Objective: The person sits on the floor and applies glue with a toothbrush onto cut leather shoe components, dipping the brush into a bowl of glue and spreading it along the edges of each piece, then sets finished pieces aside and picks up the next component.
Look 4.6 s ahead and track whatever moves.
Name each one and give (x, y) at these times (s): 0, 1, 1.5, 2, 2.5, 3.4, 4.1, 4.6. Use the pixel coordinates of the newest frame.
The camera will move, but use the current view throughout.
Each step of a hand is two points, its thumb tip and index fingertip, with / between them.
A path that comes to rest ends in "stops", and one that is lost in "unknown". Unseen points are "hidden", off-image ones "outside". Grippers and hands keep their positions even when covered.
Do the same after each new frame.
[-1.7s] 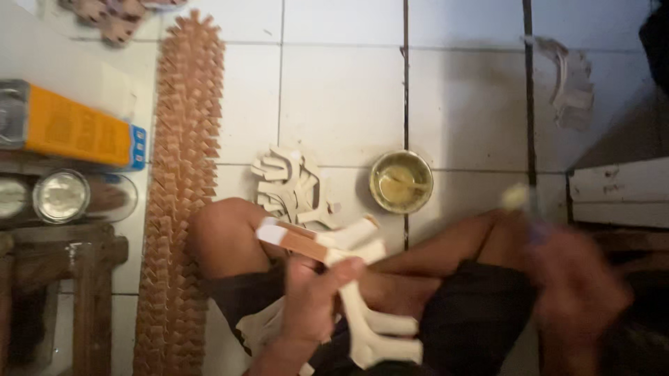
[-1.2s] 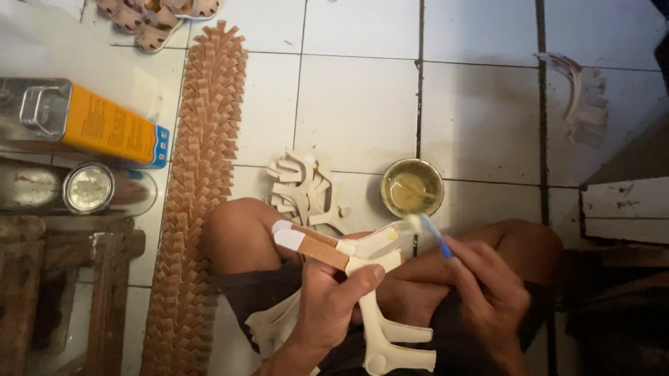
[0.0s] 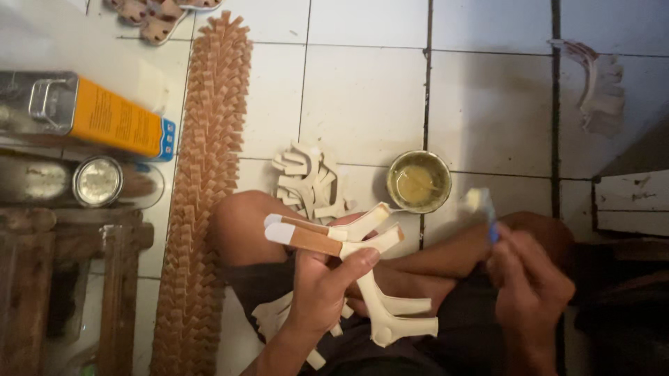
blue toothbrush: (491, 225) (496, 225) (467, 274) (423, 184) (574, 205) (500, 213) (440, 243) (462, 258)
cream leather sandal pieces with brown straps: (361, 272) (363, 272) (364, 239) (320, 230) (327, 228) (334, 239) (340, 245) (343, 237)
left hand: (372, 254)/(371, 220) (368, 248)/(370, 217) (390, 254)/(393, 230) (356, 245)/(355, 219) (359, 241)/(359, 216) (373, 260)/(377, 234) (383, 261)/(388, 235) (383, 251)/(384, 224)
right hand: (496, 246)/(491, 223) (496, 236)/(490, 222) (424, 270)/(428, 270) (435, 193)/(433, 185) (587, 239)/(585, 228) (503, 237)/(499, 218) (470, 262)/(464, 242) (480, 276)/(480, 256)

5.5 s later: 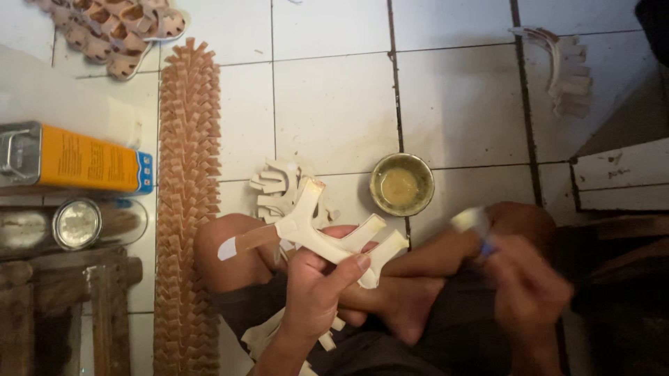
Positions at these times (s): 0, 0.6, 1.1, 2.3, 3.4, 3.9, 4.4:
blue toothbrush: (484, 240) (537, 203) (530, 189) (520, 191) (525, 185) (520, 185) (524, 175)
cream leather sandal pieces with brown straps: (322, 244) (327, 230) (441, 147) (557, 74) (548, 82) (558, 76) (558, 76)
left hand: (363, 255)/(366, 231) (364, 245)/(364, 223) (447, 174)/(437, 157) (542, 110)/(541, 104) (540, 98)/(522, 92) (365, 217)/(365, 186) (294, 321)/(283, 302)
right hand: (498, 252)/(496, 234) (538, 226)/(538, 213) (534, 211)/(533, 201) (526, 215)/(531, 204) (524, 206)/(533, 203) (528, 205)/(524, 199) (531, 200)/(526, 199)

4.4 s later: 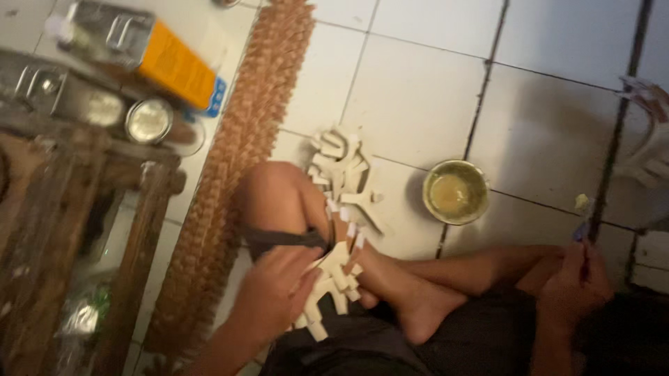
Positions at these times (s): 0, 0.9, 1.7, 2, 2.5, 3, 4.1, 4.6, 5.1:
blue toothbrush: (582, 225) (520, 213) (426, 264) (461, 260) (455, 261) (458, 277) (517, 288) (456, 284) (477, 274)
cream leather sandal pieces with brown straps: (329, 274) (317, 274) (351, 232) (374, 239) (372, 260) (366, 264) (353, 247) (376, 255) (386, 249)
left hand: (319, 275)/(315, 254) (299, 274)/(293, 267) (356, 239)/(363, 229) (394, 249)/(395, 230) (418, 277)/(424, 252) (407, 288)/(420, 267) (396, 264)/(402, 245) (427, 268)/(445, 241) (377, 231)/(381, 219)
right hand: (581, 252)/(574, 249) (523, 235)/(518, 228) (408, 275)/(409, 256) (431, 260)/(430, 256) (422, 264)/(423, 254) (432, 278)/(430, 274) (493, 302)/(485, 283) (428, 282)/(428, 275) (454, 273)/(449, 262)

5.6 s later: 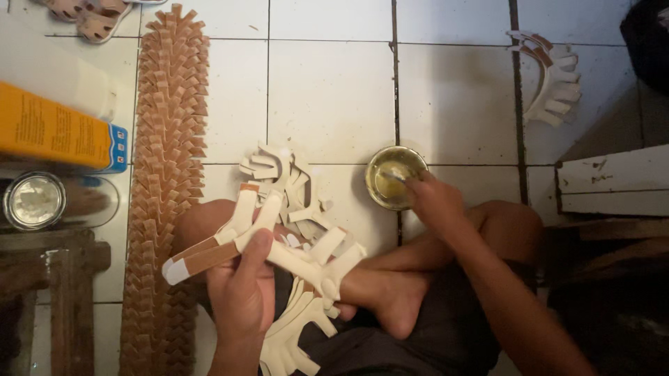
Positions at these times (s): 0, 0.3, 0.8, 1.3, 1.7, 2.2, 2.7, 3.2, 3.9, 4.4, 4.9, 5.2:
blue toothbrush: (406, 181) (457, 177) (629, 164) (436, 239) (432, 238) (438, 208) (408, 235) (476, 198) (414, 239) (434, 238) (431, 245) (486, 232)
cream leather sandal pieces with brown straps: (282, 254) (280, 261) (281, 267) (349, 282) (352, 286) (353, 292) (353, 288) (343, 287) (352, 280) (350, 279) (355, 278) (339, 270)
left hand: (260, 236)/(257, 209) (267, 233)/(269, 206) (274, 240)/(278, 215) (357, 265)/(363, 235) (364, 265)/(365, 232) (363, 273)/(368, 240) (364, 267)/(364, 230) (350, 265)/(353, 230) (357, 253)/(355, 219) (352, 253)/(354, 221) (362, 249)/(362, 222) (345, 241)/(346, 214)
right hand: (412, 191)/(412, 187) (479, 215)/(482, 196) (644, 183)/(639, 166) (449, 259)/(453, 234) (442, 253)/(441, 231) (453, 231)/(453, 208) (428, 257)/(424, 236) (486, 225)/(483, 209) (433, 264)/(428, 241) (452, 258)/(449, 239) (450, 262)/(448, 240) (495, 253)/(494, 239)

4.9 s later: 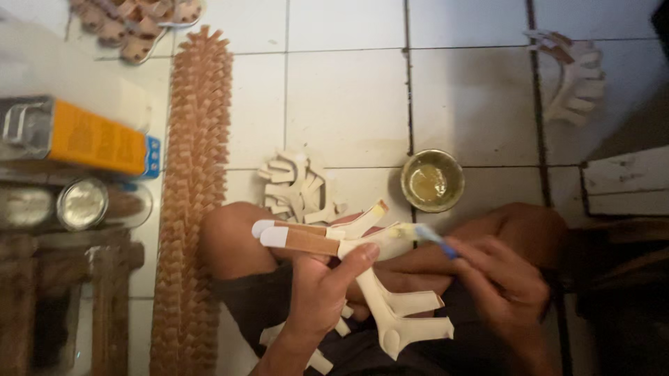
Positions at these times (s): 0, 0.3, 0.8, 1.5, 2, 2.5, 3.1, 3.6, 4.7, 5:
blue toothbrush: (441, 244) (499, 232) (438, 247) (487, 213) (468, 281) (448, 249) (440, 219) (433, 254) (540, 195) (533, 193)
cream leather sandal pieces with brown straps: (365, 275) (349, 266) (361, 277) (361, 267) (374, 251) (340, 243) (341, 246) (328, 247) (383, 191) (444, 148)
left hand: (371, 247)/(371, 222) (354, 239)/(356, 214) (371, 256)/(375, 227) (366, 245)/(367, 222) (360, 237)/(355, 212) (381, 260)/(383, 235) (384, 267)/(390, 246) (373, 260)/(382, 236) (399, 214)/(400, 199) (438, 180)/(429, 163)
right hand: (462, 262)/(458, 239) (509, 253)/(507, 238) (456, 261)/(449, 237) (502, 236)/(507, 218) (421, 279)/(422, 272) (463, 270)/(458, 245) (464, 245)/(457, 223) (452, 269)/(444, 250) (541, 215)/(535, 211) (531, 213)/(522, 208)

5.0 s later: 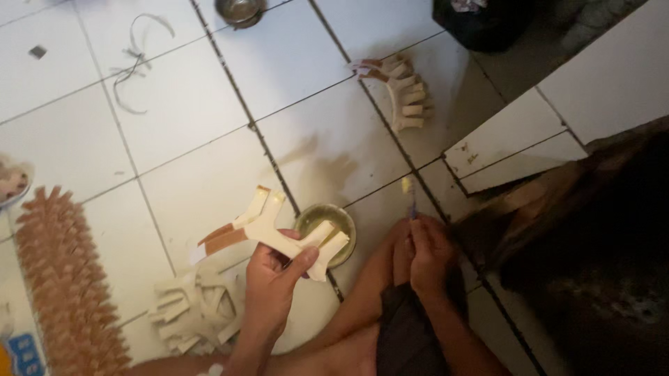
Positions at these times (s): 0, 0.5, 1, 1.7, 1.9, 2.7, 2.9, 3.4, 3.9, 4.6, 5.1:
blue toothbrush: (412, 205) (387, 171) (413, 166) (408, 171) (406, 173) (403, 163) (392, 167) (361, 178) (354, 188) (350, 202) (354, 203)
metal glue bowl: (325, 232) (325, 232) (325, 232) (325, 232) (325, 232) (325, 232) (325, 232) (328, 232) (322, 232) (282, 248) (282, 248)
cream leather sandal pieces with brown straps: (280, 240) (286, 203) (352, 123) (387, 97) stops
left hand: (311, 251)/(299, 236) (284, 206)/(291, 198) (346, 133)/(343, 138) (376, 103)/(378, 102) (376, 105)/(377, 101) (342, 138)/(341, 126) (310, 203)/(306, 189) outside outside outside outside
right hand: (419, 224)/(411, 222) (382, 181)/(374, 189) (405, 177)/(390, 179) (400, 179)/(384, 184) (400, 179)/(382, 184) (394, 173)/(382, 177) (383, 180)/(378, 184) (357, 190)/(356, 192) (348, 198)/(347, 203) (343, 216)/(338, 216) (346, 215)/(340, 215)

